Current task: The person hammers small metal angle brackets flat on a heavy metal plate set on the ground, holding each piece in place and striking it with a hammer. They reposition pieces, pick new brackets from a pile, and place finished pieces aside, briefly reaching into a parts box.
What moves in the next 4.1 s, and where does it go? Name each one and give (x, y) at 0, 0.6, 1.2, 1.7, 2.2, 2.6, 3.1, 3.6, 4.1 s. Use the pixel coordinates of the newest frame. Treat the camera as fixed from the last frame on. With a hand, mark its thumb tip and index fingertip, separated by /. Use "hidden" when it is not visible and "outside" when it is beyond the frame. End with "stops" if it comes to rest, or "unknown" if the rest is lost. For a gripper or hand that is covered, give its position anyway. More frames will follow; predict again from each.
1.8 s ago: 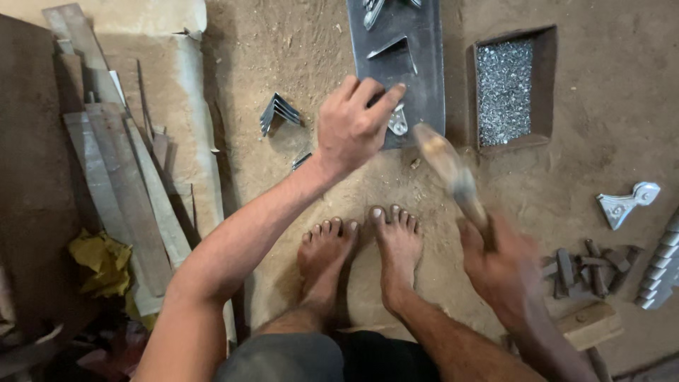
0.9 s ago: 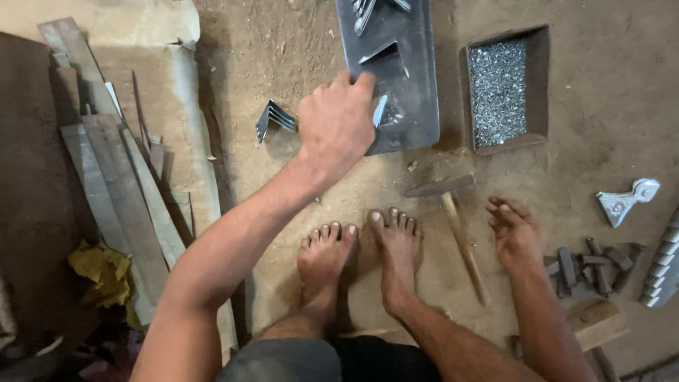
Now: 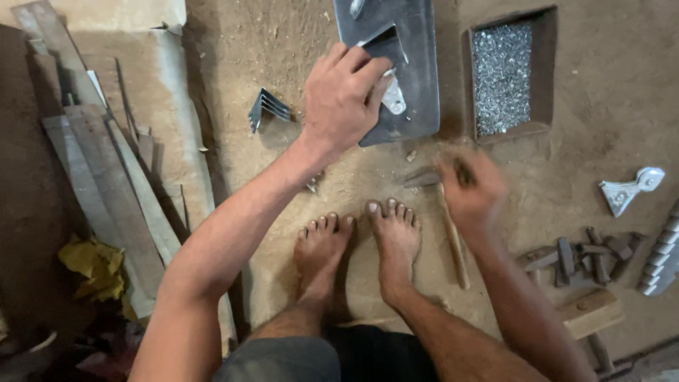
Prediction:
wooden-handled hammer: (448, 218) (448, 218) (448, 218) (596, 195) outside outside outside (601, 191) (606, 216)
metal angle bracket: (392, 91) (402, 99) (445, 104) (484, 96) (532, 81) (557, 70) (592, 29) (562, 76) (445, 121)
left hand: (389, 78)/(387, 63) (397, 90)/(405, 62) (444, 91)/(444, 71) (470, 82)/(493, 57) (516, 69)/(543, 43) (541, 59)/(573, 31) (578, 9)/outside (536, 89)/(560, 67) (448, 148)/(460, 120)
right hand: (435, 165)/(446, 153) (421, 130)/(429, 124) (475, 209)/(493, 193) (547, 243)/(557, 222) (612, 204)/(611, 196) (615, 191)/(616, 196) outside (582, 226)/(592, 226) (639, 81)/(658, 51)

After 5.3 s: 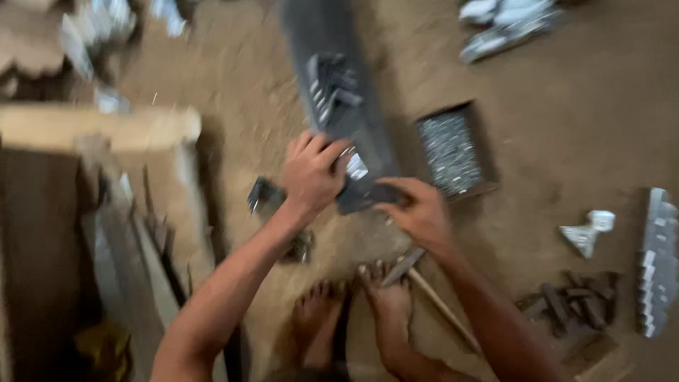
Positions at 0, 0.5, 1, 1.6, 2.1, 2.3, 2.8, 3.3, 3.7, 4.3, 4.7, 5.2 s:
wooden-handled hammer: (424, 289) (402, 277) (381, 230) (399, 260) (377, 216) (389, 267) (349, 273) (349, 273) (355, 268) (325, 242) (392, 256) (365, 230)
metal angle bracket: (354, 163) (359, 180) (356, 182) (357, 171) (348, 164) (354, 169) (328, 164) (331, 161) (327, 171) (331, 173) (336, 162) (338, 159)
left hand: (350, 156)/(348, 144) (332, 173)/(329, 160) (317, 178)/(324, 158) (316, 162)/(318, 146) (308, 153)/(310, 134) (305, 150)/(304, 136) (290, 143)/(288, 137) (275, 149)/(268, 134) (265, 159)/(263, 144) (260, 163)/(263, 144) (278, 151)/(281, 133) (287, 139)/(292, 124)
right hand: (381, 212)/(384, 190) (415, 300)/(429, 286) (394, 258)/(407, 259) (410, 274)/(423, 262) (388, 248)/(403, 254) (414, 283)/(418, 280) (385, 238)/(389, 234) (350, 244)/(358, 231) (378, 313)/(389, 290) (335, 268)/(344, 260) (386, 276)/(395, 264) (378, 259)/(393, 262)

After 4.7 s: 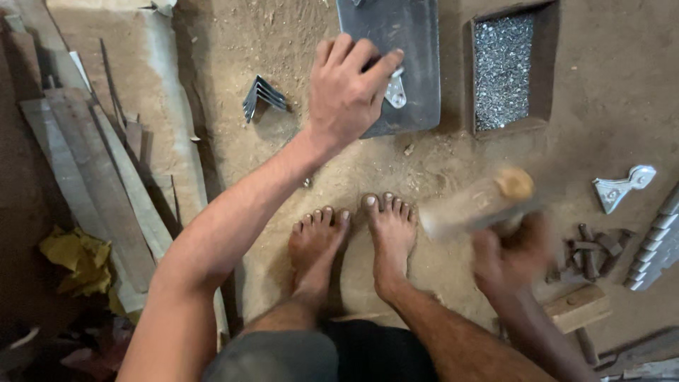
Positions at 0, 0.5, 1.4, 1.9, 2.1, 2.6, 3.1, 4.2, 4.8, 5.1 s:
wooden-handled hammer: (503, 207) (459, 174) (459, 212) (459, 212) (459, 212) (459, 212) (445, 203) (494, 131) (532, 179) (479, 128)
metal angle bracket: (395, 88) (412, 79) (326, 133) hidden hidden hidden hidden hidden hidden hidden
metal angle bracket: hidden hidden hidden hidden hidden (435, 11) (421, 75) (435, 83) (437, 73) (439, 74)
left hand: (389, 75)/(401, 54) (406, 63)/(421, 45) (321, 154)/(334, 119) outside outside (414, 20)/(408, 13) (420, 60)/(420, 37) (422, 74)/(441, 45) (427, 60)/(447, 29) (434, 56)/(451, 29)
right hand: (474, 222)/(483, 211) (455, 201)/(467, 206) (454, 194)/(453, 184) (420, 107)/(428, 91) (423, 105)/(430, 90) (427, 107)/(435, 91) (446, 221)/(463, 203) (499, 189)/(513, 157) (493, 197)/(512, 184) (474, 172)/(486, 163)

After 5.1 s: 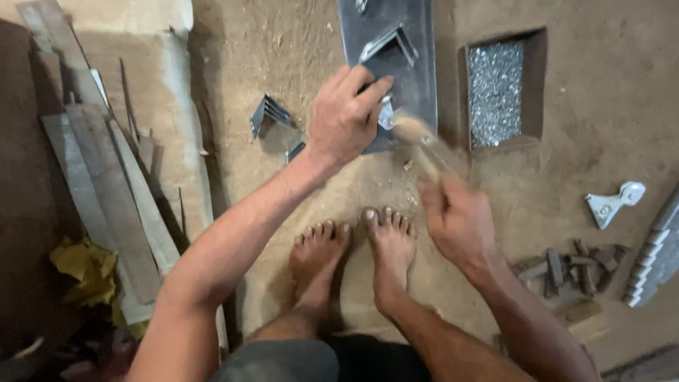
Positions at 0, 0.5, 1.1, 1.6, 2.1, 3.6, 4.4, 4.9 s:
wooden-handled hammer: (426, 157) (425, 227) (425, 227) (423, 226) (479, 189) (424, 244) stops
metal angle bracket: (386, 112) (385, 107) (377, 104) (401, 105) (404, 113) (324, 194) hidden hidden
metal angle bracket: hidden hidden hidden hidden hidden hidden (397, 56) (396, 74)
metal angle bracket: hidden hidden hidden hidden hidden hidden (399, 51) (398, 67)
left hand: (382, 97)/(392, 77) (368, 108)/(389, 81) (377, 91)/(375, 76) (397, 96)/(398, 78) (394, 104)/(409, 83) (324, 206)/(337, 183) (375, 70)/(368, 67) (373, 81)/(367, 79)
right hand: (426, 195)/(437, 187) (469, 220)/(467, 217) (388, 130)/(400, 115) (433, 254)/(442, 239) (474, 220)/(474, 215) (475, 232)/(471, 224) (430, 205)/(433, 197) (416, 187)/(420, 179)

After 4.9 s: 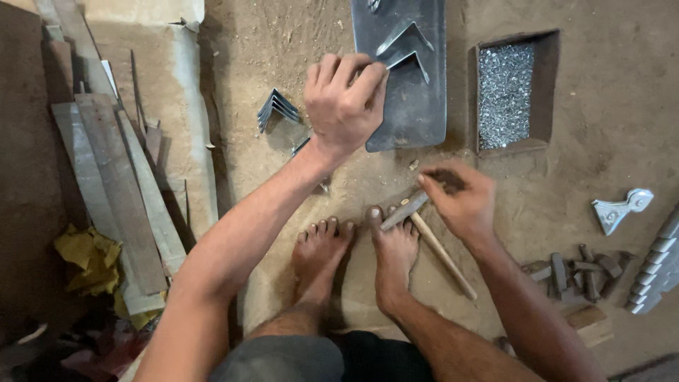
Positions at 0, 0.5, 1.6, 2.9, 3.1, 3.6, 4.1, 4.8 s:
wooden-handled hammer: (426, 236) (426, 236) (449, 218) (429, 156) (444, 223) (432, 239) stops
metal angle bracket: (406, 64) (390, 89) (383, 128) (391, 110) (396, 113) (384, 126) (398, 104) (400, 101)
left hand: (384, 71)/(378, 68) (379, 89)/(369, 79) (377, 116)/(386, 98) (391, 96)/(397, 76) (394, 98)/(393, 69) (380, 120)/(387, 113) (395, 88)/(399, 71) (396, 86)/(398, 68)
right hand: (422, 179)/(426, 171) (410, 161)/(412, 152) (458, 258)/(471, 238) (441, 211)/(452, 214) (444, 245)/(456, 245) (490, 135)/(490, 127) (535, 115)/(524, 114) (456, 169)/(453, 164)

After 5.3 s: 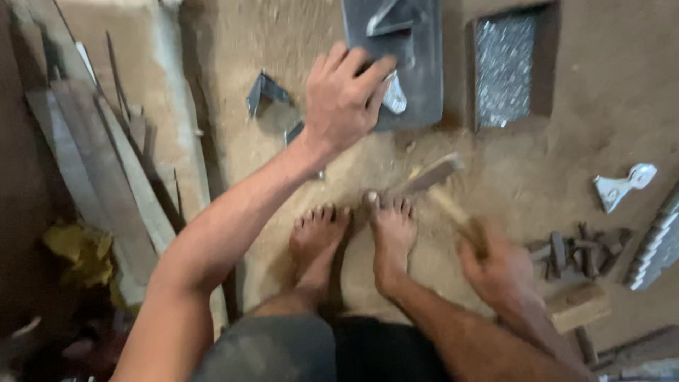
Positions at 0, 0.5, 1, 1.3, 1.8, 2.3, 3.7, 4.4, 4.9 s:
wooden-handled hammer: (443, 199) (466, 151) (452, 156) (481, 179) (450, 147) (475, 180) (423, 225) (416, 213) (454, 221)
metal angle bracket: (394, 92) (396, 96) (395, 97) (396, 97) (398, 96) (398, 94) (307, 177) hidden hidden
metal angle bracket: (401, 33) (401, 33) (401, 33) (401, 33) (401, 33) (401, 33) (401, 33) (391, 59) (391, 87)
left hand: (385, 81)/(391, 61) (384, 86)/(399, 62) (386, 86)/(400, 64) (387, 84)/(400, 64) (387, 86)/(402, 66) (387, 80)/(402, 61) (307, 189)/(313, 166) (367, 65)/(369, 52) (388, 90)/(389, 60)
right hand: (459, 243)/(470, 226) (463, 197)/(469, 195) (458, 198)/(468, 206) (466, 207)/(468, 204) (460, 205)/(467, 210) (472, 207)/(490, 202) (446, 214)/(444, 206) (425, 213)/(434, 201) (455, 253)/(471, 230)

